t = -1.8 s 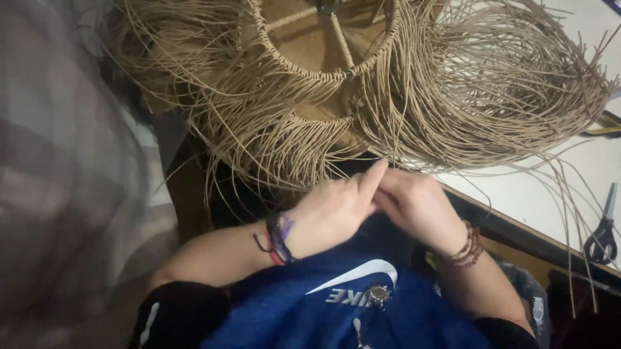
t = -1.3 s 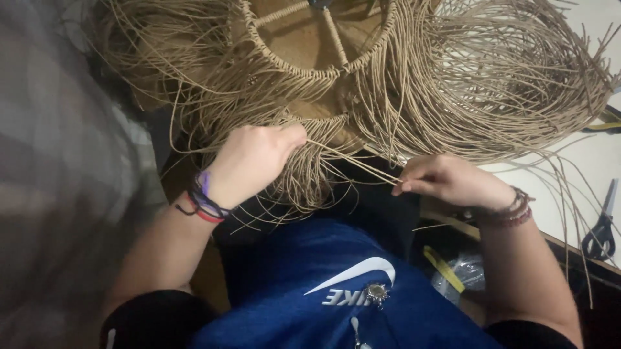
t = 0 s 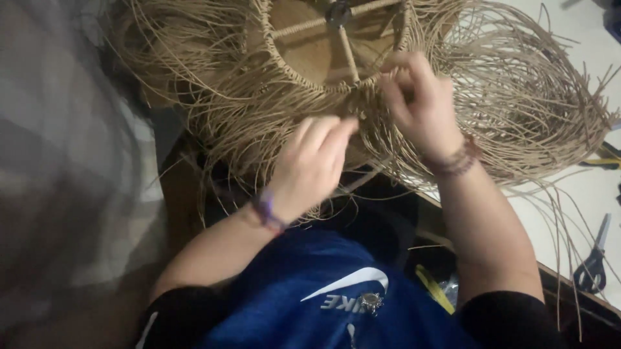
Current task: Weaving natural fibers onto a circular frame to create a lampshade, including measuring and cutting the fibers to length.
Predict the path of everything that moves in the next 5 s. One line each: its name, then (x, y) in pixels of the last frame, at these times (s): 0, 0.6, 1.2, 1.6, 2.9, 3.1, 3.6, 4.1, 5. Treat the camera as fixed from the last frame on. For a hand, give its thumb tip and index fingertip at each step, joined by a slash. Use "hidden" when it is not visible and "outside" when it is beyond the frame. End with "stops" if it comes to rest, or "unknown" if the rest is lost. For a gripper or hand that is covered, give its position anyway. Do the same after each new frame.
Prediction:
tan fiber strand: (374, 170) (345, 107) (371, 106) (352, 116) (361, 89) (355, 94) (369, 157) (397, 176) (350, 134)
left hand: (346, 139)/(360, 124) (347, 122)/(335, 130) (371, 88)/(367, 90) (307, 40)/(344, 41) outside/(318, 37) outside/(295, 11) (381, 153)/(368, 171) (401, 178)/(376, 176) (341, 178)/(330, 169)
right hand: (383, 80)/(381, 69) (348, 93)/(350, 80) (366, 118)/(373, 112) (365, 127)/(350, 135) (371, 115)/(368, 117) (362, 128)/(360, 129) (352, 150)/(347, 152) (347, 167)/(349, 149) (338, 190)/(342, 167)

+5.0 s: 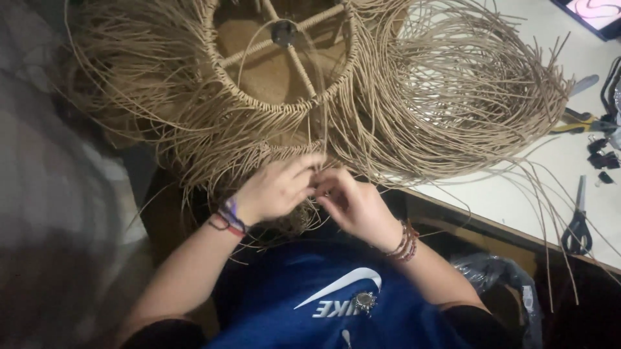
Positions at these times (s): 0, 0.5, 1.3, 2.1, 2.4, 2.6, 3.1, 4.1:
circular lampshade frame with fibers: (281, 76) (281, 76) (291, 66) (287, 65) (287, 65) (286, 59) (288, 60) (287, 64)
tan fiber strand: (318, 145) (311, 161) hidden hidden hidden hidden hidden hidden
left hand: (318, 190)/(307, 182) (217, 188)/(208, 190) (326, 131)/(294, 124) (317, 101)/(305, 107) (311, 106)/(304, 106) (318, 101)/(306, 94) (317, 97)/(304, 109) (223, 151)/(230, 132)
right hand: (317, 202)/(317, 179) (336, 198)/(330, 171) (324, 80)/(321, 79) (320, 68)/(313, 67) (326, 74)/(316, 74) (325, 63)/(306, 68) (324, 66)/(309, 67) (325, 72)/(311, 63)

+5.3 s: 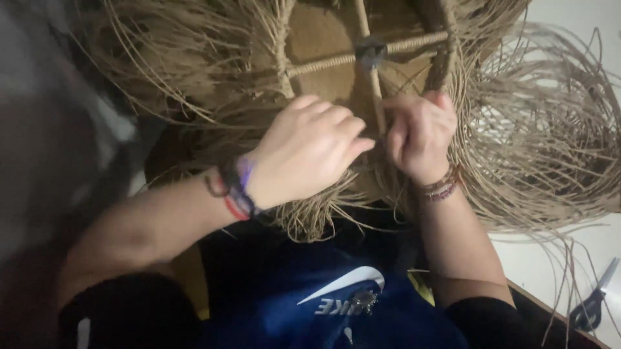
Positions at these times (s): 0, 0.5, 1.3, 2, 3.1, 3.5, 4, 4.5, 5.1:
circular lampshade frame with fibers: (363, 89) (363, 86) (361, 91) (350, 107) stops
tan fiber strand: hidden hidden hidden hidden (530, 235) (526, 227) (482, 279) (476, 269) (438, 304)
left hand: (371, 147)/(354, 134) (371, 149)/(342, 165) (276, 150)/(299, 137) (420, 233)/(439, 226) (521, 228)/(519, 227) (525, 215)/(535, 213) (499, 179)/(504, 133) (474, 221)/(480, 238) (447, 271)/(471, 256)
right hand: (398, 115)/(386, 105) (398, 119)/(387, 113) (400, 122)/(385, 113) (408, 244)/(433, 214) (556, 244)/(535, 234) (561, 257)/(548, 221) (546, 256)/(521, 243) (499, 281)/(511, 245) (449, 296)/(427, 289)

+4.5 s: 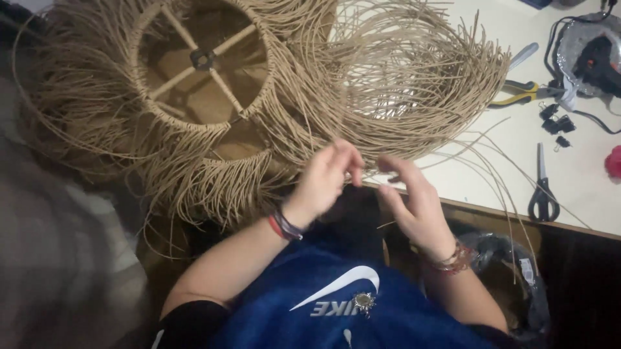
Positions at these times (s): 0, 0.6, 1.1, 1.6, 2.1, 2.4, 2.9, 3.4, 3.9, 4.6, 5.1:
tan fiber strand: (367, 184) (346, 225) (319, 209) (306, 218) (311, 208) (314, 210) (318, 230) (295, 197) (292, 195) (294, 209) (245, 126)
left hand: (349, 146)/(362, 158) (328, 190)/(354, 173) (308, 188)/(326, 190) (267, 173)/(292, 167) (312, 207)/(329, 208) (310, 206)/(324, 220) (323, 276)/(309, 233) (200, 196)/(213, 198) (187, 181)/(197, 186) (216, 233)/(188, 187) (258, 145)/(243, 126)
right hand: (382, 184)/(381, 152) (350, 213)/(340, 219) (326, 222)/(315, 227) (339, 220)/(323, 222) (313, 211)/(304, 231) (316, 213)/(311, 233) (327, 230)/(329, 237) (385, 210)/(378, 221) (383, 212)/(386, 217) (331, 172)/(320, 166) (246, 122)/(250, 119)

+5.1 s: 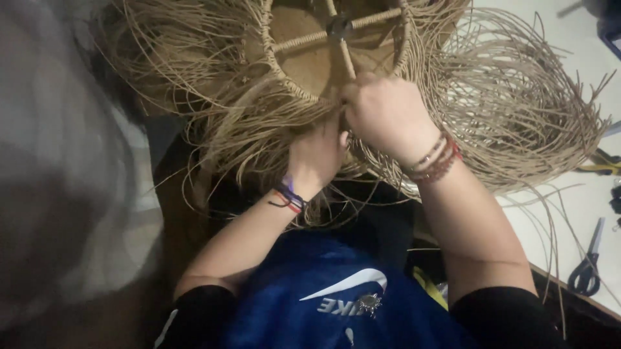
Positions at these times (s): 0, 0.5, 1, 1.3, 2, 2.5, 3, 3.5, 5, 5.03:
tan fiber strand: (343, 111) (356, 123) (351, 127) (337, 148) (349, 124) (350, 108) (362, 163) (334, 200) hidden hidden
left hand: (345, 134)/(338, 110) (359, 146)/(359, 147) (294, 63)/(330, 49) (309, 140)/(302, 141) (334, 87)/(340, 125) outside/(297, 28) (369, 157)/(366, 164) (267, 174)/(247, 179) (469, 138)/(460, 94) (464, 133)/(456, 86)
right hand: (351, 107)/(354, 106) (360, 155)/(355, 137) (362, 135)/(355, 138) (362, 135)/(353, 139) (358, 132)/(352, 124) (358, 140)/(359, 146) (339, 172)/(334, 171) (403, 208)/(400, 199) (542, 234)/(506, 234) (541, 234)/(506, 236)

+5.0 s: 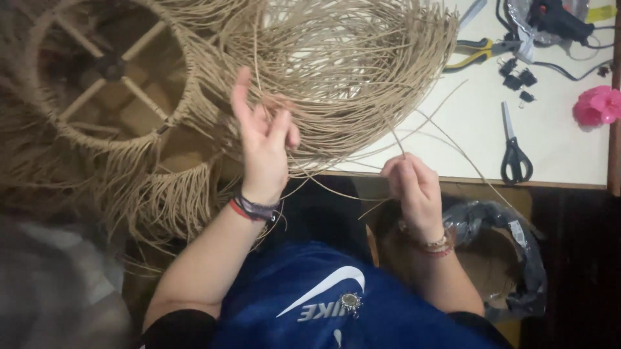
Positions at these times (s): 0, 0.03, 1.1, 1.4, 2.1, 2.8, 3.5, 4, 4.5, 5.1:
tan fiber strand: (340, 195) (337, 197) (304, 218) (285, 255) (312, 219) (269, 195) (247, 220) (228, 198) (162, 263) (244, 232)
left hand: (281, 108)/(245, 73) (275, 106)/(237, 69) (190, 156)/(198, 142) (268, 165)/(289, 144) (311, 213)/(302, 181) (194, 138)/(212, 136) (216, 175)/(229, 166) (187, 168)/(199, 169) (237, 265)/(232, 228) (240, 242)/(230, 208)
right hand: (405, 160)/(381, 174) (403, 161)/(382, 176) (382, 102)/(362, 109) (333, 184)/(325, 201) (266, 152)/(256, 156) (297, 209)/(300, 222) (257, 213)/(246, 218) (269, 223)/(272, 239) (249, 249)/(258, 255) (244, 231)/(250, 230)

